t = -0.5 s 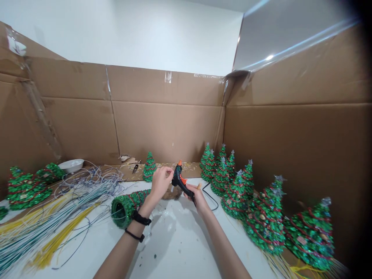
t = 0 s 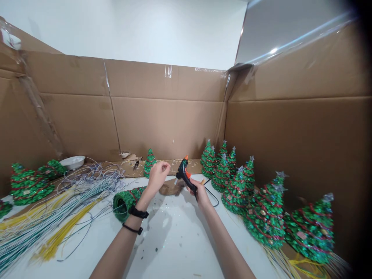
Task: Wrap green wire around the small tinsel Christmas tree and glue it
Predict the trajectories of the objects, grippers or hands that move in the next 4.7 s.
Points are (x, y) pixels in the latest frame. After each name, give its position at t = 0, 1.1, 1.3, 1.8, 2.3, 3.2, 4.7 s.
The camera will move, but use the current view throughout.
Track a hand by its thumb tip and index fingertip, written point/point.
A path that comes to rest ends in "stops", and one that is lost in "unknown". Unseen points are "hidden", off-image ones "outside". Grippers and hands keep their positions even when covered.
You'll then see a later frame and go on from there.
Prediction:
black and orange hot glue gun: (184, 174) (195, 168) (194, 173) (191, 175) (184, 177) (193, 173) (185, 184)
small green tinsel Christmas tree: (128, 202) (128, 202) (128, 202) (128, 202) (129, 206) (131, 213) (131, 213)
brown cardboard scrap: (171, 188) (171, 188) (171, 188) (171, 188) (171, 188) (168, 187) (163, 189)
left hand: (169, 166)/(170, 169) (155, 159)/(150, 164) (154, 157)/(151, 162) (150, 192)/(151, 175) unknown
right hand: (189, 179)/(187, 185) (193, 179)/(195, 178) (189, 182)/(192, 182) (185, 183)/(187, 183) (181, 184)/(180, 185) (191, 184)/(193, 182) (186, 191)/(189, 188)

